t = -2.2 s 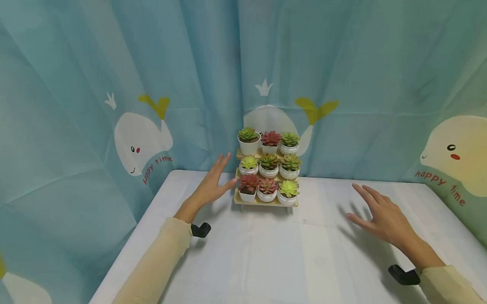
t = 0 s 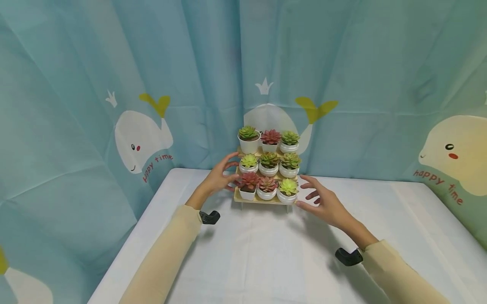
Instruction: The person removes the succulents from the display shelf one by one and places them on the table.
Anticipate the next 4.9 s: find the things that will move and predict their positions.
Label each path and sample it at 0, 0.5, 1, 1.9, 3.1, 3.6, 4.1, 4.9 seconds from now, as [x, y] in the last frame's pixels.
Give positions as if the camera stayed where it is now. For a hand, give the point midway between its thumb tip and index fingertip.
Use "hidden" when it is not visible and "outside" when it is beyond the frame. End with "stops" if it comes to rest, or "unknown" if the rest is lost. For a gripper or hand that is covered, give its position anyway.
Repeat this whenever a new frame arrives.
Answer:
light green succulent in round white pot: [288, 192] [288, 192] [288, 191] [288, 191] [300, 188] [316, 180] [324, 176] [323, 179]
right hand: [298, 190] [293, 189] [290, 190] [289, 193] [302, 191] [320, 182] [327, 176] [326, 179]

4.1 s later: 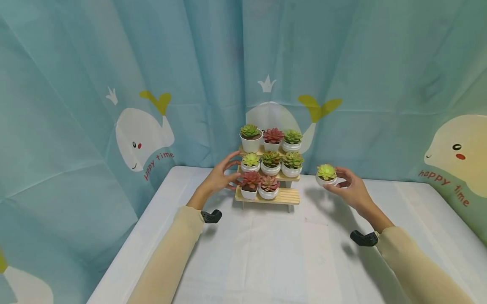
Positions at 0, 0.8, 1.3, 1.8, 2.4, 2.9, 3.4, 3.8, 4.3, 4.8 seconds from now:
right hand: [330, 176] [329, 179] [330, 181] [332, 182] [332, 182] [333, 182] [339, 183] [343, 184] [339, 186] [327, 186]

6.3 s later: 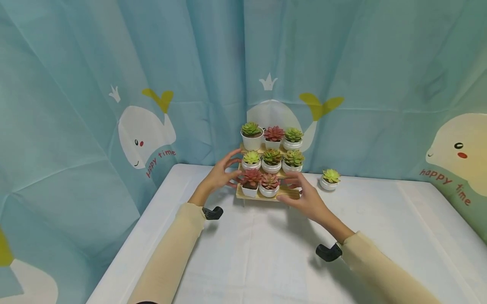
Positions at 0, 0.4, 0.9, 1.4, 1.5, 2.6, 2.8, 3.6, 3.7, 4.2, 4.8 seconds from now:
pink succulent in round white pot: [269, 186] [269, 186] [270, 185] [269, 185] [269, 185] [274, 186] [277, 186] [286, 186] [288, 186] [304, 186] [336, 175]
right hand: [281, 186] [275, 187] [272, 186] [271, 187] [271, 187] [275, 187] [278, 187] [287, 187] [288, 187] [305, 188] [338, 176]

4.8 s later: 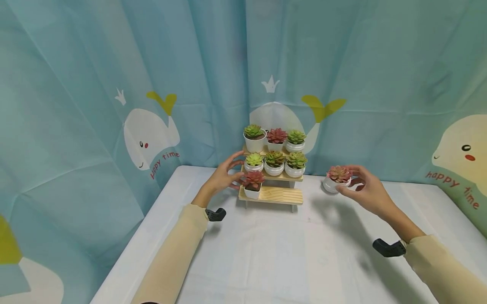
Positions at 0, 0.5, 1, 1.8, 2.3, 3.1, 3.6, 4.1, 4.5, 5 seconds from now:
pink succulent in round white pot: [339, 177] [355, 175] [359, 178] [360, 183] stops
right hand: [341, 178] [357, 176] [361, 178] [364, 183] [361, 184] [363, 186] [365, 184] [369, 184] [373, 182] [374, 181]

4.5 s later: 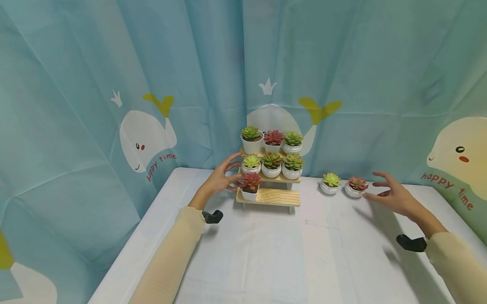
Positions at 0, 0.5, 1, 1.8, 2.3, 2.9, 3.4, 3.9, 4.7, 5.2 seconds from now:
right hand: [369, 183] [371, 182] [367, 182] [352, 182] [335, 182] [308, 185] [283, 190] [266, 191] [255, 190] [255, 189]

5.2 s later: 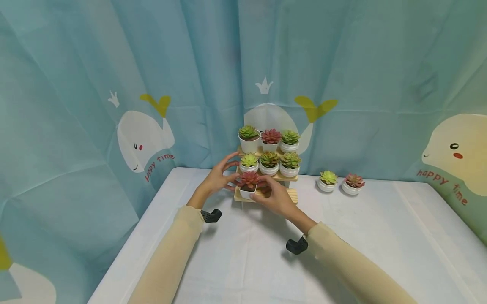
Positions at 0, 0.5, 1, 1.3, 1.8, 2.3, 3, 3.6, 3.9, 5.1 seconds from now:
red succulent in square white pot: [248, 185] [248, 185] [248, 186] [251, 187] [262, 191] [283, 191] [323, 186] [361, 182] [369, 182] [378, 183]

